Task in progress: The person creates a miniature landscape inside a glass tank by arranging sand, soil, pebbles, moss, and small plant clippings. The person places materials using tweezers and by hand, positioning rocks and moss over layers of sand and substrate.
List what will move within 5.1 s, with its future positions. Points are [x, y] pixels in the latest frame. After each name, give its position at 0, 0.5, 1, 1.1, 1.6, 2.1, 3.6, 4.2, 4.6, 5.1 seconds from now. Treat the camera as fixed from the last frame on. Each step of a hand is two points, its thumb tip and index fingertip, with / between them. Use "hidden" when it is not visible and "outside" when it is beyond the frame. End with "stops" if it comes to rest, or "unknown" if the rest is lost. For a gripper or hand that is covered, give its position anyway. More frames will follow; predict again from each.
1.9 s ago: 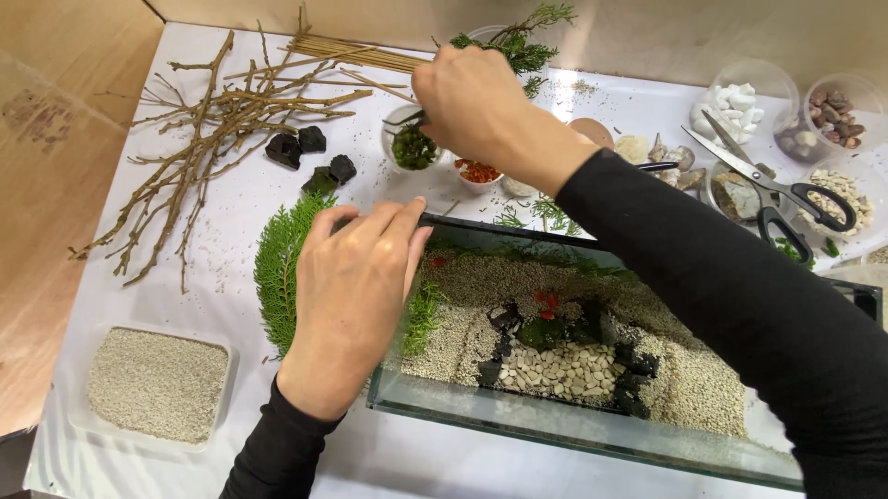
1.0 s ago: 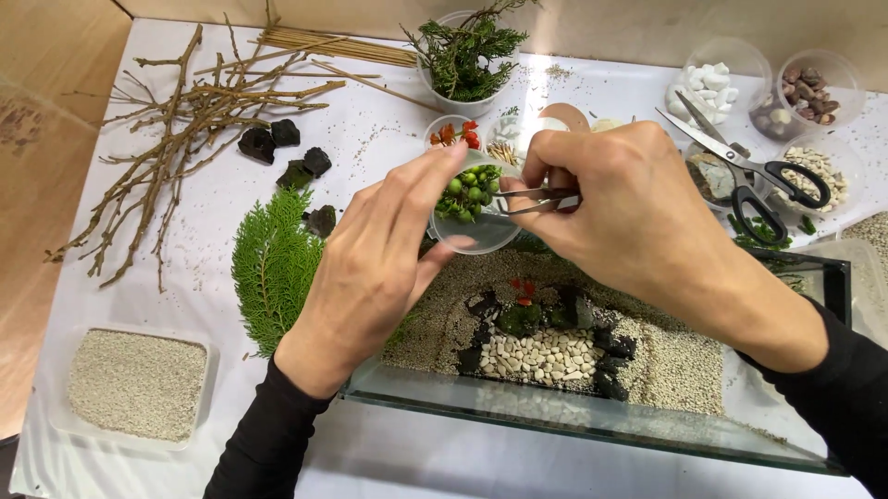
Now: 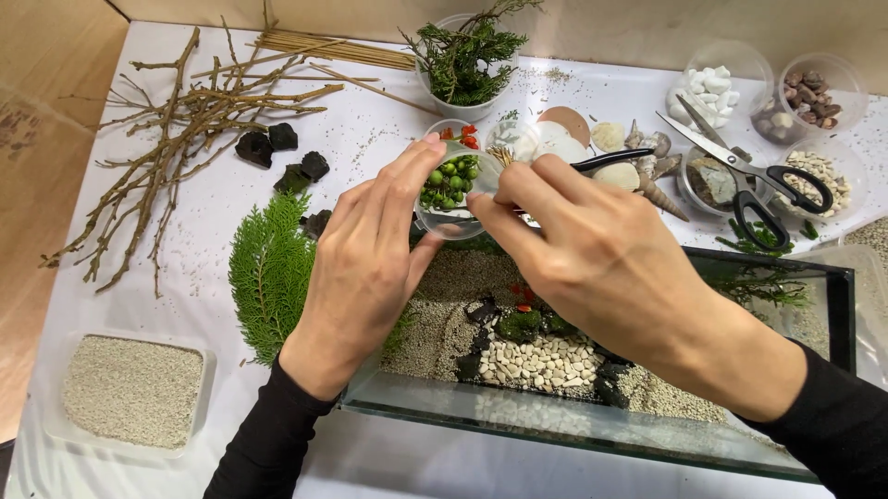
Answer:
small clear cup of green buds: [458, 190] [456, 191] [454, 186] [452, 184] [435, 170] [354, 129] [379, 146] stops
curved metal tweezers: [469, 216] [456, 216] [477, 198] [484, 199] [520, 168] [583, 121] [542, 194] [524, 211] [511, 212] [535, 203]
small green sprig: hidden hidden hidden hidden [445, 162] [510, 121] [475, 188] [476, 206] [478, 203] [482, 189]
left hand: [458, 225]/[439, 150] [453, 224]/[437, 149] [458, 226]/[428, 143] [463, 223]/[425, 143] [448, 214]/[394, 132] [374, 174]/[319, 94] [455, 207]/[449, 197] [457, 218]/[451, 207] [458, 216]/[452, 205] [462, 211]/[456, 196]
right hand: [507, 203]/[494, 193] [493, 194]/[485, 201] [488, 199]/[496, 194] [497, 195]/[497, 185] [525, 163]/[516, 157] [595, 125]/[593, 108] [551, 204]/[538, 188] [530, 215]/[515, 195] [521, 210]/[510, 197] [532, 200]/[523, 189]

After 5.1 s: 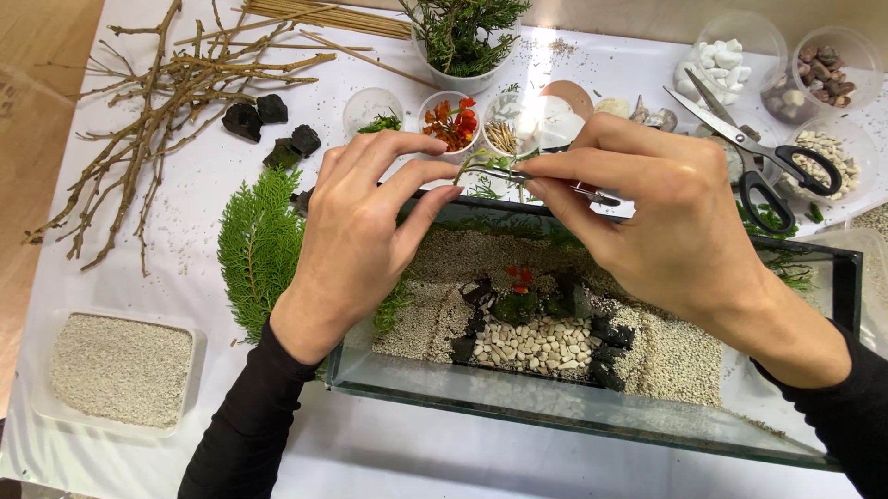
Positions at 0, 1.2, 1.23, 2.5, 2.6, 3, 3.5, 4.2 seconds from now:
curved metal tweezers: [534, 179] [470, 273] [463, 280] hidden hidden hidden hidden hidden
small green sprig: [479, 164] [453, 269] [447, 278] hidden hidden hidden hidden hidden
left hand: [457, 187]/[452, 172] [433, 189]/[433, 167] [433, 189]/[434, 169] [433, 192]/[434, 178] stops
right hand: [531, 176]/[522, 164] [483, 281]/[479, 269] [477, 284]/[478, 277] [454, 294]/[465, 301] stops

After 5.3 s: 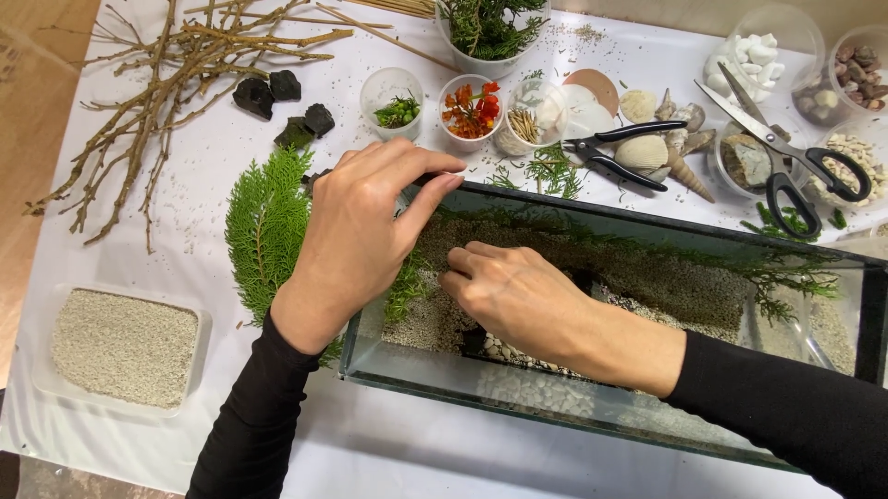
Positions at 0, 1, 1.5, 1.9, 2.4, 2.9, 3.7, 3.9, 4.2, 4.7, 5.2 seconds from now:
small clear cup of green buds: [393, 103] [393, 103] [393, 103] [393, 103] [393, 103] [393, 103] [374, 65] [415, 85] [456, 110] [474, 121] [468, 120]
curved metal tweezers: hidden hidden hidden hidden hidden [512, 272] [525, 135] [521, 121] [519, 123] [496, 145] [515, 121]
left hand: [458, 178]/[455, 169] [459, 177]/[459, 169] [461, 177]/[461, 167] [459, 179]/[456, 169] [459, 177]/[455, 162] [384, 151]/[380, 116] [360, 121]/[356, 111] [371, 134]/[389, 123] [383, 141]/[423, 142] [415, 148]/[446, 155] [409, 150]/[445, 150]
right hand: [468, 288]/[471, 290] [470, 289]/[462, 288] [459, 289]/[469, 288] [454, 285]/[478, 289] [471, 285]/[491, 289] [510, 287]/[525, 287] [538, 142]/[533, 113] [531, 122]/[539, 104] [532, 133]/[546, 115] [531, 127]/[539, 146] [539, 117]/[558, 133]

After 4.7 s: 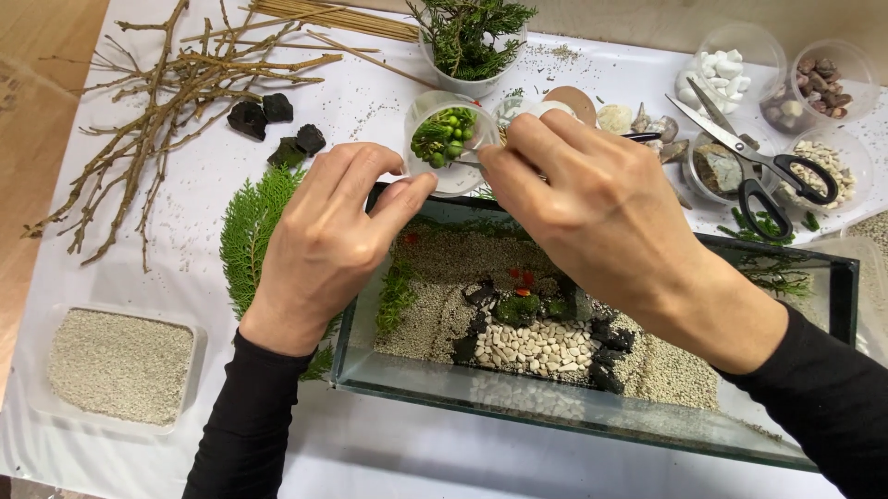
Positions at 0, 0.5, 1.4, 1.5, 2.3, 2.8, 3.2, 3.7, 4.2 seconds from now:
small clear cup of green buds: [450, 140] [443, 139] [429, 139] [427, 139] [428, 144] [416, 139] [410, 125] [378, 123] [383, 156]
curved metal tweezers: [473, 161] [490, 138] [473, 136] [471, 136] [467, 135] [475, 124] [482, 122] [496, 105] [483, 121]
left hand: [397, 166]/[427, 171] [392, 168]/[426, 167] [398, 171]/[429, 168] [401, 172]/[428, 171] [408, 173]/[421, 178] [400, 166]/[415, 171] [380, 166]/[403, 155] [376, 165]/[378, 143] [373, 196]/[382, 172]
right hand: [504, 144]/[513, 161] [512, 135]/[529, 149] [508, 133]/[501, 125] [509, 132]/[501, 125] [492, 135]/[501, 140] [512, 116]/[506, 125] [514, 110]/[513, 132] [518, 96]/[526, 111] [497, 122]/[512, 118]

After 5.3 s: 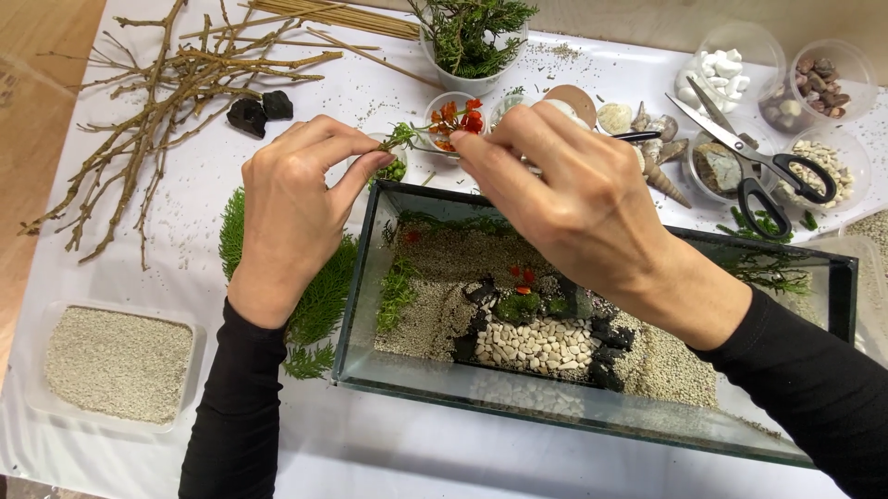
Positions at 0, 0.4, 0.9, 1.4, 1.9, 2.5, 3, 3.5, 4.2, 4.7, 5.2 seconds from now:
curved metal tweezers: [443, 143] [466, 126] [412, 116] [420, 116] [502, 132] [531, 170] [540, 170] [566, 162] [516, 206] [508, 203] [538, 195]
green sprig with thin stem: [401, 136] [397, 142] [400, 138] [400, 137] [445, 153] [465, 180] [476, 179] [478, 182] [483, 184] [486, 186] [501, 182]
left hand: [388, 156]/[380, 148] [383, 156]/[370, 144] [380, 153]/[371, 145] [373, 155]/[355, 147] [382, 144]/[374, 137] [439, 183]/[430, 179] [448, 185]/[442, 182] [446, 186]/[437, 183] [450, 195]/[441, 193] [450, 194]/[441, 193] [455, 208]/[436, 175]
right hand: [467, 143]/[468, 136] [490, 124]/[477, 93] [424, 161]/[433, 137] [434, 157]/[443, 138] [472, 160]/[484, 137] [495, 195]/[505, 176] [500, 189]/[527, 179] [544, 202]/[523, 167] [522, 220]/[509, 196] [519, 217]/[511, 199] [534, 208]/[525, 187]

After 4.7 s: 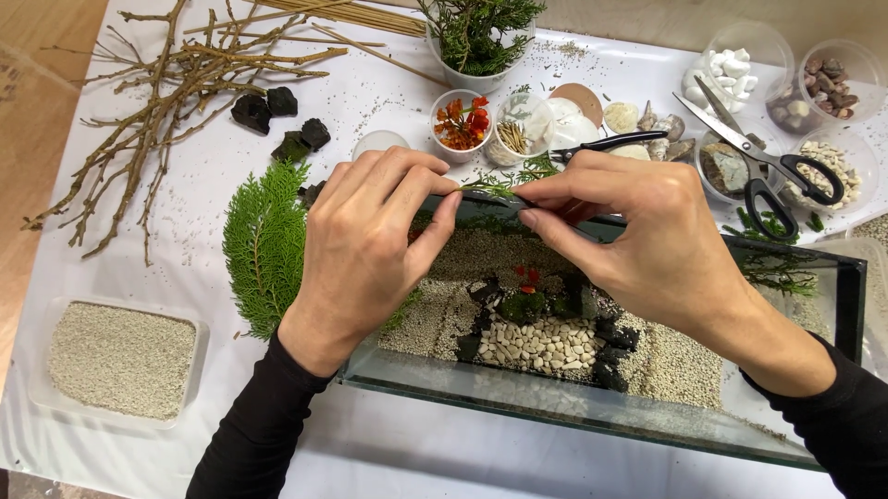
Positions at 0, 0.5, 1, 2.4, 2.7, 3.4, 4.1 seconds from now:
curved metal tweezers: [512, 202] [542, 194] [476, 289] hidden hidden hidden hidden
green sprig with thin stem: [490, 184] [505, 181] [458, 283] hidden hidden hidden hidden
left hand: [454, 192]/[444, 192] [458, 206]/[439, 174] [433, 279]/[426, 255] [404, 298]/[390, 310] stops
right hand: [522, 216]/[515, 198] [538, 208]/[529, 186] [494, 294]/[478, 283] [467, 296]/[450, 280] [466, 296]/[457, 284] [457, 297]/[458, 294] [454, 296]/[454, 295]

